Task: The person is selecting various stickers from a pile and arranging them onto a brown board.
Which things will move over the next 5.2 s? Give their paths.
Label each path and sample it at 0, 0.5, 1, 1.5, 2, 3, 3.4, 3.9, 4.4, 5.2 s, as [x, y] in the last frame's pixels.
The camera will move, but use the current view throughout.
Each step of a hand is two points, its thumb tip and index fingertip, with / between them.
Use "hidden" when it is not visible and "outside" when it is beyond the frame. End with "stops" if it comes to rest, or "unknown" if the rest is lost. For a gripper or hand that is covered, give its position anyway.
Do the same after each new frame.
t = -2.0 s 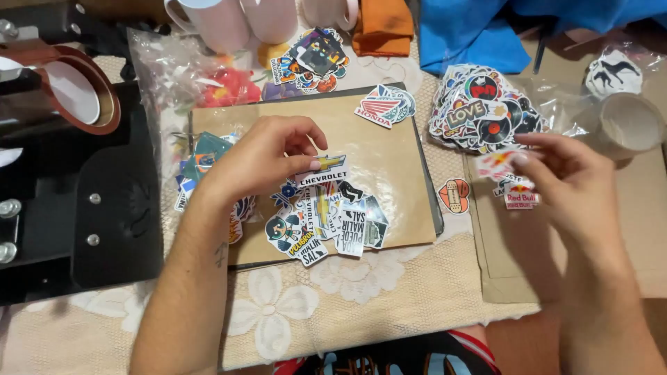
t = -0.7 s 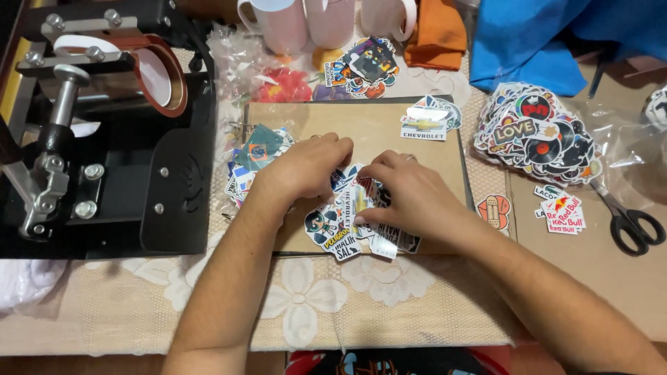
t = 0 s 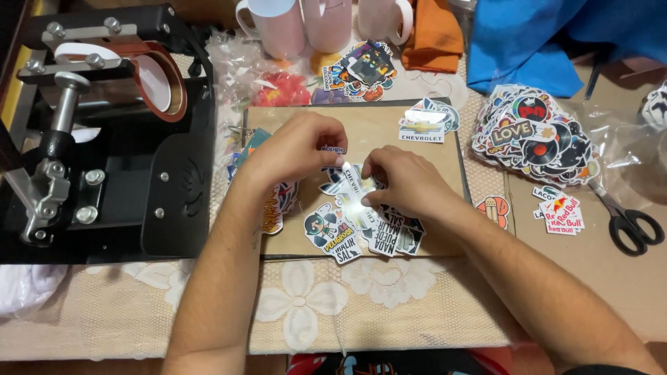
Chevrolet sticker: [355, 187] [381, 137] [425, 118] stops
blue Adidas trefoil sticker: [332, 153] [361, 132] [385, 136] [527, 162] [568, 213] stops
Nada Puede Malir Sal text sticker: [386, 232] [386, 232] [386, 232] [386, 232] [386, 232] [386, 232] [392, 235] [437, 192] [422, 152] [457, 157]
colour-bar television sticker: [409, 239] [409, 239] [409, 239] [409, 239] [409, 239] [409, 239] hidden hidden hidden [425, 157]
left hand: [341, 161]/[341, 154] [351, 129]/[362, 117] [373, 149]/[374, 139] [406, 168]/[403, 163] [400, 160]/[397, 162] [373, 200]/[365, 189] [356, 208]/[350, 192] [392, 144]/[390, 161] [411, 158]/[416, 144] [403, 164]/[405, 157]
right hand: [369, 201]/[367, 178] [386, 141]/[387, 132] [415, 118]/[415, 105] [535, 156]/[526, 147] [577, 209]/[578, 195] [492, 216]/[505, 210] [406, 251]/[394, 228] [452, 204]/[437, 194] [445, 157]/[433, 140] [455, 152]/[459, 149]

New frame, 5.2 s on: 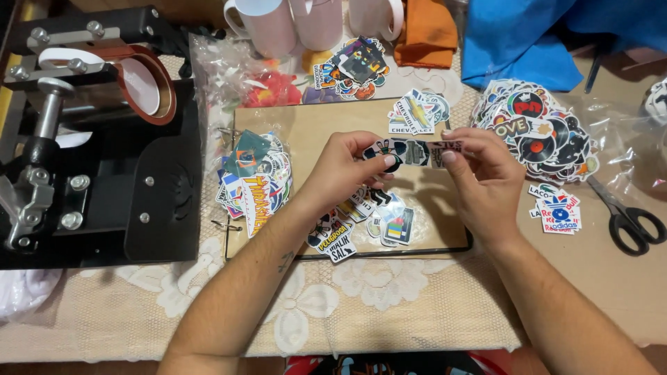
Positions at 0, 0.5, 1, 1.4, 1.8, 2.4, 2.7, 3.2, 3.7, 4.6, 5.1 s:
Nada Puede Malir Sal text sticker: [446, 153] [456, 143] [440, 145] [421, 113] [427, 116] hidden hidden hidden hidden hidden hidden
Powerpuff girl sticker: [384, 155] [395, 150] [382, 141] [380, 148] [381, 143] [376, 142] [376, 141] [378, 131] [396, 125] [426, 124] [426, 124]
colour-bar television sticker: [415, 153] [407, 152] [400, 151] [399, 156] [398, 147] [414, 115] hidden hidden hidden hidden hidden
small brown and white sticker: hidden [423, 134] hidden hidden hidden [396, 136] [401, 138] [411, 109] stops
Hyundai sticker: hidden hidden hidden hidden hidden hidden hidden hidden hidden [363, 167] [393, 145]
Chevrolet sticker: [357, 204] [357, 204] [357, 204] [357, 204] [357, 204] [357, 204] [357, 204] [357, 204] [357, 204] [369, 174] [375, 158]
left hand: [392, 161]/[395, 153] [391, 155]/[394, 151] [383, 145]/[374, 127] [384, 147]/[376, 121] [385, 142]/[383, 127] [379, 138]/[376, 125] [376, 139]/[373, 126] [364, 135]/[369, 116] [380, 140]/[375, 130] [355, 182]/[359, 161] [371, 152]/[374, 141]
right hand: [443, 148]/[447, 145] [462, 137]/[474, 129] [436, 137]/[447, 127] [410, 117]/[413, 107] [409, 156]/[403, 145] [423, 120]/[426, 107] [404, 116]/[403, 107] [420, 114]/[432, 88] [405, 122]/[407, 103] [372, 188]/[372, 177] [385, 167]/[384, 158]

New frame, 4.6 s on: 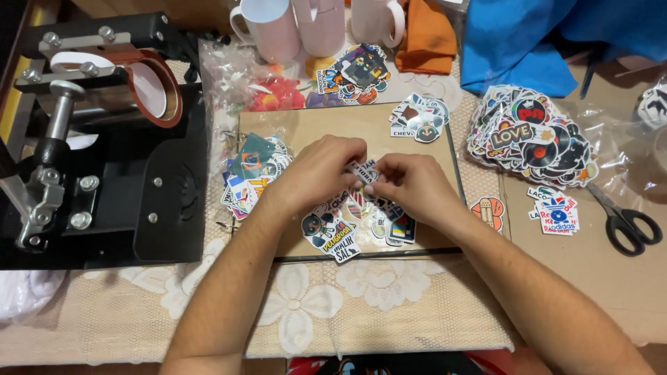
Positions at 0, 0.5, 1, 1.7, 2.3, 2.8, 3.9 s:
Hyundai sticker: [366, 170] [395, 148] [402, 135] [416, 113] [416, 113] hidden hidden
Chevrolet sticker: [372, 176] [378, 160] [369, 161] [376, 160] [387, 150] [418, 121] [418, 121]
red Honda sticker: hidden [364, 181] [360, 183] [360, 180] [373, 154] hidden hidden
dark Adidas logo sticker: hidden [336, 188] [336, 188] [336, 188] [336, 188] hidden [357, 139]
Red Bull and small Adidas sticker pair: hidden hidden hidden hidden [361, 192] [361, 192] [393, 159]
left hand: [358, 184]/[362, 164] [374, 155]/[377, 145] [367, 152]/[371, 139] [369, 154]/[366, 145] [368, 151]/[368, 132] [344, 210]/[350, 178] [347, 138]/[358, 123]
right hand: [374, 190]/[374, 180] [386, 170]/[386, 161] [409, 140]/[416, 131] [383, 168]/[380, 142] [398, 152]/[394, 133] [377, 203]/[382, 171] [401, 163]/[400, 135]

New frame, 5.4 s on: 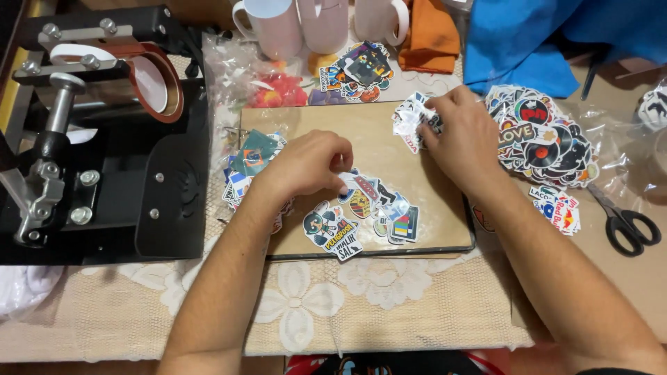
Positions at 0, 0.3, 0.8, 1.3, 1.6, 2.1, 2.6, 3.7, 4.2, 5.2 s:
red car logo sticker: [367, 189] [367, 189] [380, 169] [414, 106] [417, 111] [417, 111] hidden hidden hidden hidden
blue oval Ford sticker: hidden hidden [353, 182] [354, 172] [368, 161] [401, 141] [433, 120] stops
blue oval Ford sticker: hidden hidden hidden [348, 187] [348, 187] [347, 181] [345, 183] [357, 141] hidden hidden
Porsche crest sticker: [359, 204] [359, 204] [359, 204] [359, 204] [359, 204] [359, 204] [363, 196] [365, 174] [371, 133] [356, 120]
Powerpuff girl sticker: [319, 227] [319, 227] [319, 227] [319, 227] [319, 227] [319, 227] [319, 227] [319, 227] [319, 227] [393, 132]
white cartoon dog sticker: [332, 214] [332, 214] [332, 214] [332, 214] [332, 214] [332, 214] [332, 214] [332, 214] [332, 214] [367, 150]
left hand: [342, 190]/[348, 167] [340, 190]/[347, 173] [336, 191]/[347, 171] [339, 168]/[342, 170] [356, 153]/[357, 159] [345, 200]/[356, 177] [342, 188]/[350, 163] [352, 148]/[354, 138] [365, 143]/[366, 137] [358, 129]/[365, 124]
right hand: [426, 128]/[430, 107] [377, 207]/[376, 180] [384, 185]/[380, 173] [425, 118]/[427, 100] [383, 156]/[381, 143] [399, 150]/[400, 129] [369, 210]/[374, 186] [377, 170]/[377, 163] [384, 130]/[389, 116] [390, 148]/[388, 130]

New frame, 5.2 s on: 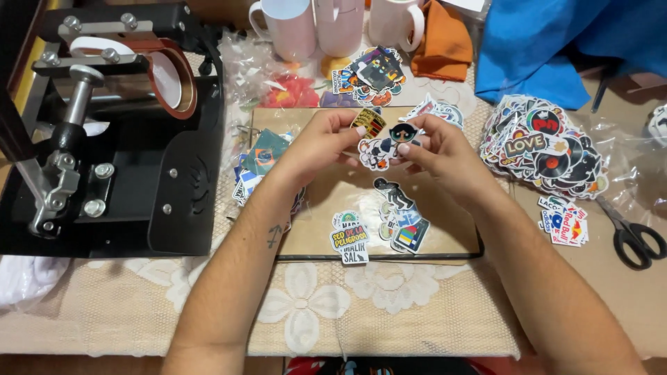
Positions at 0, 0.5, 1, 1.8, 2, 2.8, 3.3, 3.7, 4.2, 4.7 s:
Porsche crest sticker: [368, 123] [370, 124] [364, 116] [384, 132] [389, 138] [382, 138] [375, 138] hidden hidden hidden
Powerpuff girl sticker: [403, 136] [420, 119] [373, 123] [384, 144] [386, 148] hidden hidden hidden hidden hidden
white cartoon dog sticker: [376, 153] [387, 140] [370, 139] hidden hidden hidden hidden hidden hidden hidden
yellow and black slogan sticker bunch: [351, 244] [351, 244] [351, 244] [400, 175] [419, 151] [440, 134] [437, 130] [425, 147] [454, 126] [439, 121]
left hand: [369, 132]/[376, 128] [382, 146]/[383, 134] [375, 129]/[379, 123] [386, 149]/[385, 117] [391, 155]/[393, 128] [392, 151]/[394, 137] [387, 150]/[387, 141] [395, 157]/[394, 150] [389, 151]/[389, 148] [389, 151]/[388, 147]
right hand: [400, 151]/[398, 134] [415, 130]/[422, 116] [383, 155]/[413, 119] [404, 179]/[401, 159] [421, 153]/[423, 134] [445, 135]/[447, 122] [442, 126]/[444, 111] [431, 144]/[432, 120] [467, 123]/[469, 98] [430, 111]/[427, 105]

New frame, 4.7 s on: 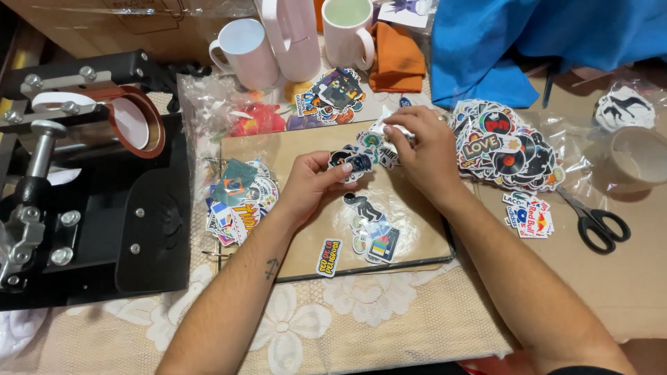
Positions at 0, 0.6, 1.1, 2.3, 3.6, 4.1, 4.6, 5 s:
yellow and black slogan sticker bunch: [397, 133] [397, 142] [399, 151] [395, 141] stops
dark blue round sticker: [359, 164] [359, 164] [362, 167] [490, 180] [533, 216] stops
blue and green LOVE sticker: hidden hidden hidden [361, 170] [381, 160] [411, 179] [405, 171] [404, 180]
left hand: [353, 167]/[353, 163] [355, 169]/[356, 164] [355, 171]/[354, 163] [358, 175]/[359, 171] [356, 169]/[354, 159] [365, 168]/[363, 153] [413, 149]/[411, 149] [393, 147]/[394, 152]
right hand: [386, 125]/[383, 120] [390, 127]/[393, 121] [418, 168]/[415, 179] [500, 188]/[505, 178] [392, 155]/[390, 147] [428, 166]/[425, 159] [418, 170]/[424, 158] [416, 180]/[417, 184]

